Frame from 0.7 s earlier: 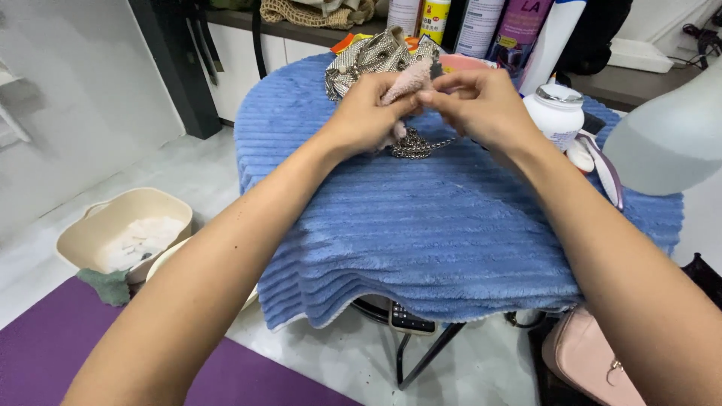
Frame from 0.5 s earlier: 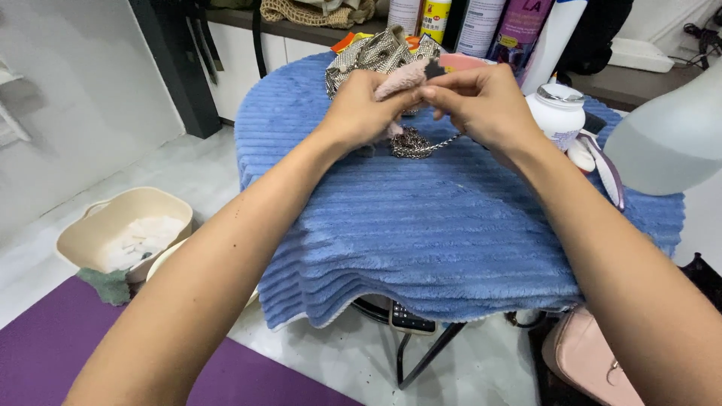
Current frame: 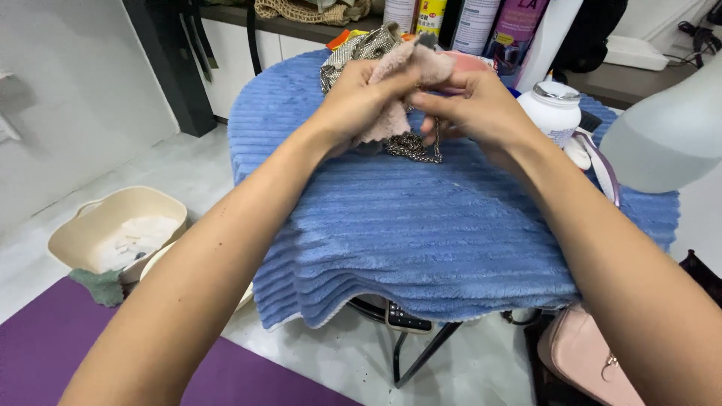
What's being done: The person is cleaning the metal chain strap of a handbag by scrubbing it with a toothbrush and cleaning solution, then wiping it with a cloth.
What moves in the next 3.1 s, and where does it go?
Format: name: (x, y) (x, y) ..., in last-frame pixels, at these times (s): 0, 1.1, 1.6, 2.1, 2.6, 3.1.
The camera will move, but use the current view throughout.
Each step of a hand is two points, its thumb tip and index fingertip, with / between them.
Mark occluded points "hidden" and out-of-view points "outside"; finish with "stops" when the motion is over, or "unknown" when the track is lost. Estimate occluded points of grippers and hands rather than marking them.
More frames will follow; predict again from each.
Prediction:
pink cloth: (403, 77) (401, 107) (416, 119) (421, 135) stops
metal chain strap: (415, 147) (422, 147) (388, 151) hidden hidden hidden
left hand: (420, 79)/(414, 91) (425, 73)/(427, 92) (414, 83)/(426, 102) (438, 109)/(417, 128) (428, 110)/(434, 117) (429, 114)/(438, 117)
right hand: (414, 100)/(411, 105) (405, 93)/(400, 64) (421, 86)/(418, 63) (541, 324)/(551, 298) (412, 335)/(438, 329) (426, 339)/(451, 333)

